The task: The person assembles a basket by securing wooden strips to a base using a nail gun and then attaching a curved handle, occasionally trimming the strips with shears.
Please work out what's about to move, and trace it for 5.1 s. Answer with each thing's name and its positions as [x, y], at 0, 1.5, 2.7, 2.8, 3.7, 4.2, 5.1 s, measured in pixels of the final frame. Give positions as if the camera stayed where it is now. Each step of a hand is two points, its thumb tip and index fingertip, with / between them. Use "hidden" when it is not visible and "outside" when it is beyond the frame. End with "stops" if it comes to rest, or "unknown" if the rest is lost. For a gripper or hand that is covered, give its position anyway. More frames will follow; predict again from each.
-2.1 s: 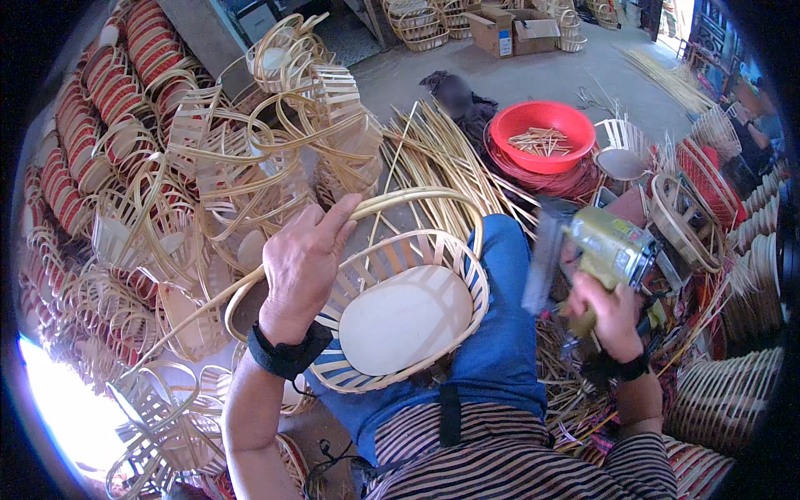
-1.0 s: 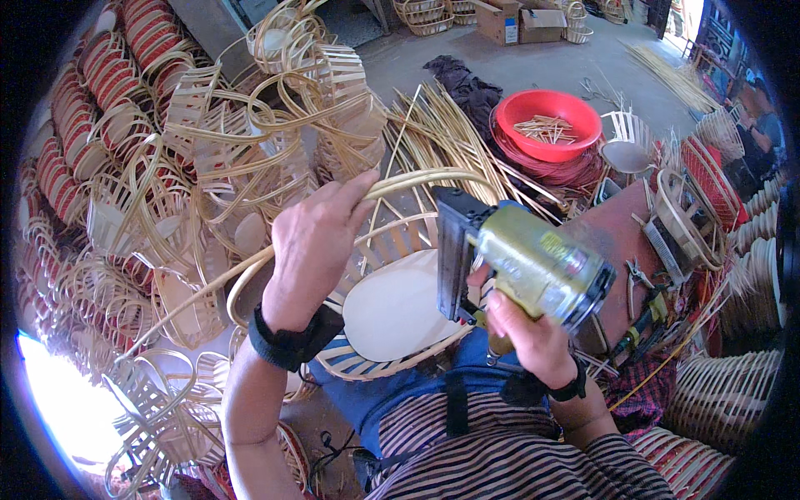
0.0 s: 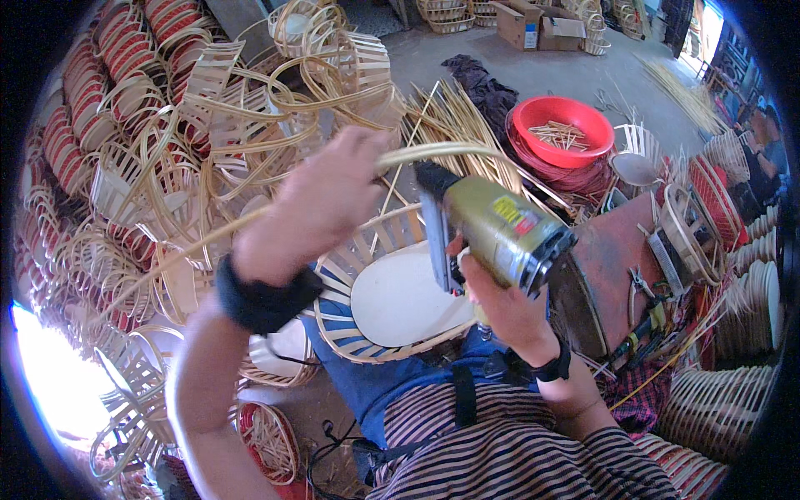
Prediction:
oval slatted basket: [398, 287] [411, 287] [406, 295] [405, 296] [405, 300] [420, 289] [438, 285]
curved bamboo handle strips: [412, 154] [397, 119] [329, 190] [328, 192] [336, 207] [336, 172] [429, 104]
olive nail gun with silver magazine: [488, 231] [388, 273] [426, 290] [426, 290] [426, 290] [426, 290] [466, 226]
left hand: [376, 174]/[387, 127] [324, 168]/[322, 138] [307, 221]/[301, 203] [307, 222]/[303, 205] [347, 283]/[351, 292] [344, 265]/[349, 260] [388, 224]/[385, 216]
right hand: [473, 258]/[473, 228] [430, 270]/[422, 256] [345, 192]/[367, 155] [345, 194]/[369, 159] [350, 221]/[354, 170] [356, 206]/[348, 162] [492, 247]/[478, 221]

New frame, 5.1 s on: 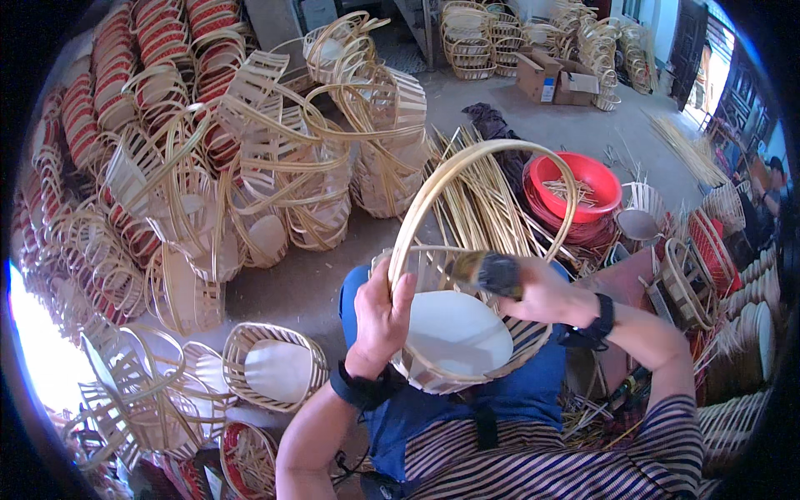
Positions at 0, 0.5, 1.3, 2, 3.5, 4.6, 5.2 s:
oval slatted basket: [460, 325] [460, 333] [440, 320] [411, 320] [383, 370] [448, 329] [455, 322]
curved bamboo handle strips: [469, 152] [472, 146] [445, 108] [362, 143] [333, 206] [395, 178] [405, 193]
olive nail gun with silver magazine: [485, 271] [518, 298] [608, 253] [608, 327] [616, 311] stops
long bamboo strip: hidden hidden hidden hidden hidden [529, 274] [391, 177]
left hand: [419, 263]/[412, 255] [442, 242]/[428, 250] [365, 264]/[371, 266] [358, 281]/[343, 312] [306, 347]/[303, 350] [424, 315]/[435, 282] [435, 282]/[424, 239]
right hand: [510, 292]/[497, 268] [525, 325]/[519, 266] [605, 286]/[600, 261] [618, 321]/[615, 326] [519, 325]/[521, 319] [555, 297]/[548, 299] [453, 363]/[454, 366]

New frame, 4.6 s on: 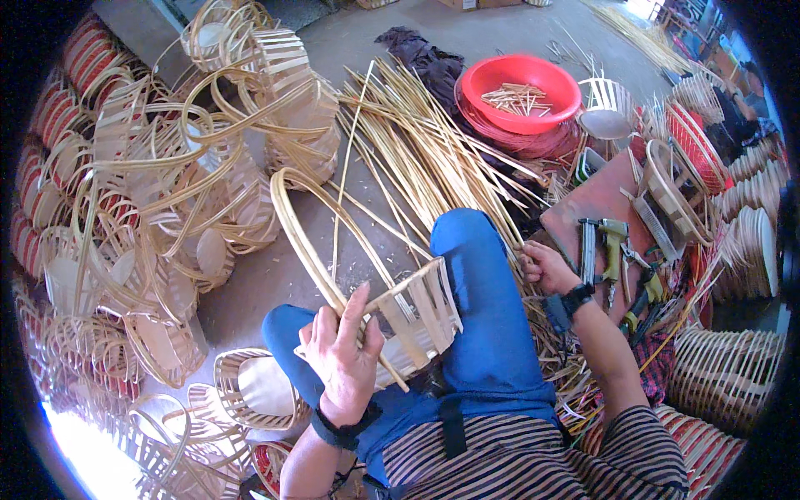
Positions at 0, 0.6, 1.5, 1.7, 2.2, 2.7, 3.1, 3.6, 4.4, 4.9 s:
oval slatted basket: [400, 327] [409, 314] [392, 290] [377, 296] [374, 299] [401, 290] [406, 297] [409, 293] [394, 312] [399, 308]
curved bamboo handle strips: [285, 177] [302, 189] [287, 168] [282, 169] [279, 164] [299, 172] [320, 192] [327, 202] hidden hidden
yellow nail gun with black magazine: [646, 297] [646, 297] [646, 297] [646, 297] [634, 280] [617, 286] [504, 353] [494, 352] [500, 349] [487, 361]
long bamboo strip: [494, 212] [278, 180] [237, 163] [243, 166] [240, 172] [299, 192] [337, 219] [341, 223] [371, 268] [382, 270]
left hand: [371, 317]/[369, 281] [373, 275]/[343, 232] [377, 323]/[357, 251] [369, 316]/[344, 251] [364, 324]/[334, 255] [410, 295]/[382, 234] [424, 296]/[393, 235] [424, 292]/[393, 233] [358, 248]/[335, 207] [362, 256]/[337, 209]
right hand: [530, 233]/[522, 236] [418, 359]/[423, 358] [381, 346]/[388, 345] [509, 280]/[505, 287] [619, 281]/[649, 283] [621, 305]/[620, 301] [518, 375]/[507, 356] [510, 375]/[499, 356] [514, 372]/[509, 351] [508, 379]/[491, 359]

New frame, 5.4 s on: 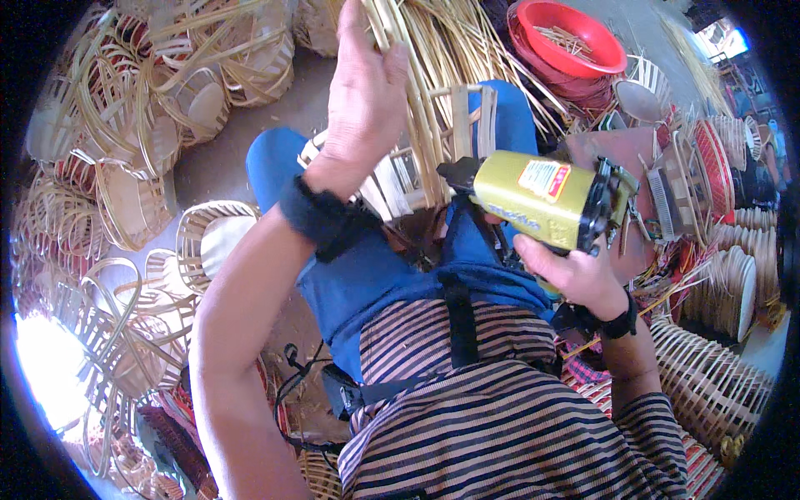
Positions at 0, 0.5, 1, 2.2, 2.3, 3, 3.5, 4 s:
oval slatted basket: [419, 150] [401, 180] [403, 185] [360, 184] [373, 189] [475, 61] [499, 48] [506, 50]
curved bamboo handle strips: [390, 25] [380, 0] outside outside outside outside [368, 12] [368, 15]
olive nail gun with silver magazine: [619, 189] [619, 189] [619, 189] [619, 189] [619, 189] [627, 172] [583, 119] [518, 114]
yellow nail gun with black magazine: [535, 200] [536, 152] [536, 162] [634, 258] [630, 246] [644, 253] [672, 267] [672, 267]
long bamboo strip: [416, 87] [398, 32] [400, 32] [219, 6] outside [146, 96] [190, 129] [187, 137]
left hand: [411, 51]/[387, 5] [411, 46]/[435, 64] [414, 49]/[438, 69] outside outside outside [347, 35]/outside [348, 36]/[342, 11]
right hand: [526, 237]/[523, 204] [535, 190]/[525, 148] [534, 198]/[520, 162] [629, 252]/[650, 243] [627, 237]/[646, 230] [610, 168]/[610, 170] [504, 160]/[489, 116] [457, 156]/[448, 113]

